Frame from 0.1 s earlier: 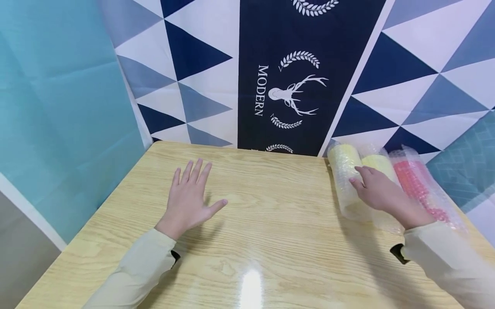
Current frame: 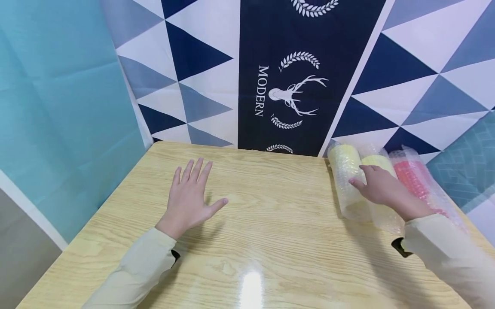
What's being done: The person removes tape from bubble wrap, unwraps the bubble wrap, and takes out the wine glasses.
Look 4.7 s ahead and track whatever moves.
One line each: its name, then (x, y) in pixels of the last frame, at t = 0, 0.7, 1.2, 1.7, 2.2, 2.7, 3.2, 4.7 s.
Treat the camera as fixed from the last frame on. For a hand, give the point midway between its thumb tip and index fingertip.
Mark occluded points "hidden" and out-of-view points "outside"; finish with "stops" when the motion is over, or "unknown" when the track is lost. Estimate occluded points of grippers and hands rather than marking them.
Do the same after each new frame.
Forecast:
yellow plastic wine glass: (348, 171) (350, 172) (350, 172) (347, 173) (336, 176) (326, 178) (316, 180) (290, 183)
clear bubble wrap sheet: (347, 183) (352, 182) (352, 181) (349, 182) (341, 187) (330, 190) (320, 193) (293, 198)
left hand: (227, 181) (229, 180) (230, 176) (229, 163) (233, 157) (235, 154) (241, 151) (261, 163)
right hand: (363, 173) (362, 185) (359, 188) (359, 186) (353, 186) (343, 190) (335, 193) (308, 199)

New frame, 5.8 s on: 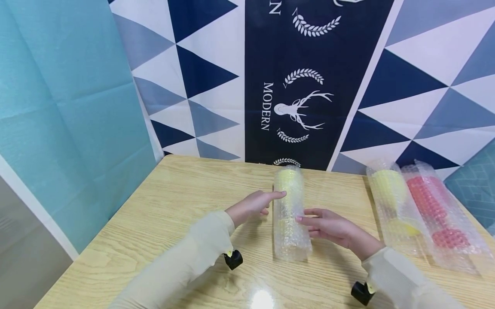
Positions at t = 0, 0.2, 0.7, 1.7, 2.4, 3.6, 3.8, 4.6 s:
yellow plastic wine glass: (289, 198) (290, 199) (288, 200) (277, 204) stops
clear bubble wrap sheet: (291, 214) (291, 214) (289, 215) (275, 220) (276, 220) (278, 221) stops
left hand: (287, 195) (289, 200) (293, 216) (280, 222) (280, 217) (283, 216) stops
right hand: (308, 215) (307, 216) (305, 217) (289, 217) (290, 218) (294, 187) (287, 187) (285, 188)

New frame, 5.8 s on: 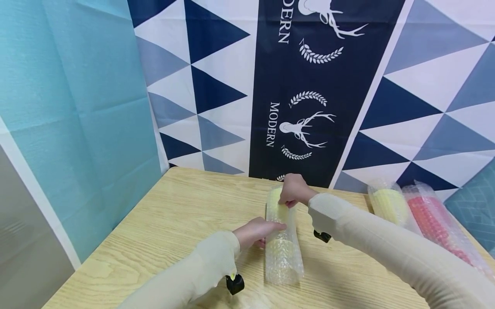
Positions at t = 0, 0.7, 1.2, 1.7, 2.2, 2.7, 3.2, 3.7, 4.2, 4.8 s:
clear bubble wrap sheet: (282, 235) (281, 235) (280, 234) (281, 234) (281, 234) (281, 235) (282, 235) (286, 236) (292, 236) (297, 236)
right hand: (291, 201) (290, 203) (291, 204) (292, 206) (295, 206) (296, 208) (299, 208) (306, 208) (323, 211) (336, 212)

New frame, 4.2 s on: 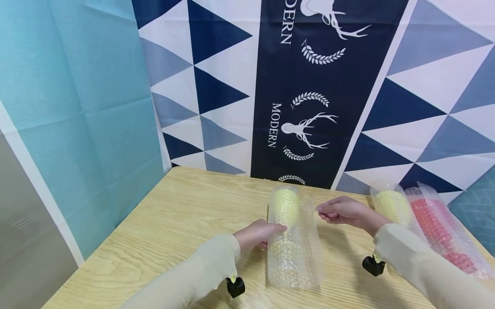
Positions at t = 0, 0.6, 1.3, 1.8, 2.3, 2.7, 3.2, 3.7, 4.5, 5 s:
yellow plastic wine glass: (286, 218) (290, 217) (291, 216) (291, 217) (293, 216) (296, 213) stops
left hand: (290, 230) (293, 230) (295, 229) (295, 230) (293, 229) (288, 227) (282, 217) (314, 230) (291, 243) (274, 256)
right hand: (324, 212) (338, 214) (317, 248) (311, 260) (317, 265) (323, 267) stops

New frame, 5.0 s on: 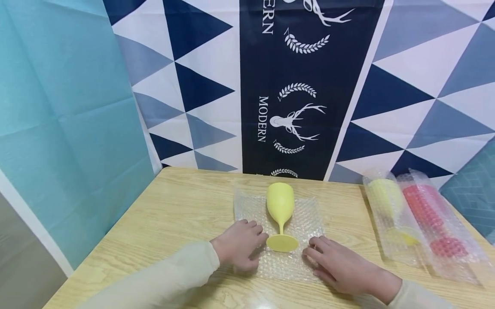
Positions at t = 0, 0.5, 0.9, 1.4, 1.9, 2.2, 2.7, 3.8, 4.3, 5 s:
left hand: (266, 253) (258, 254) (250, 252) (249, 253) (249, 252) (249, 252) (249, 252) (248, 254) (250, 253) (256, 237)

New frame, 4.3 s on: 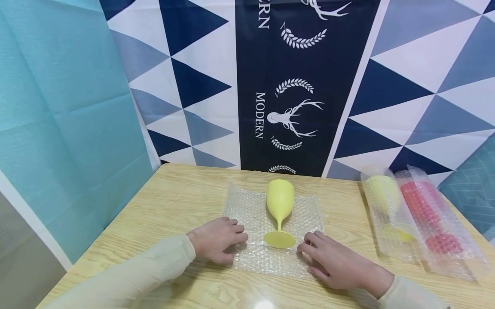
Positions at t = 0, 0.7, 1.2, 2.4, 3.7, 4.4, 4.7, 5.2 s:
left hand: (246, 250) (252, 233) (261, 216) (282, 188) (291, 186) (296, 187) stops

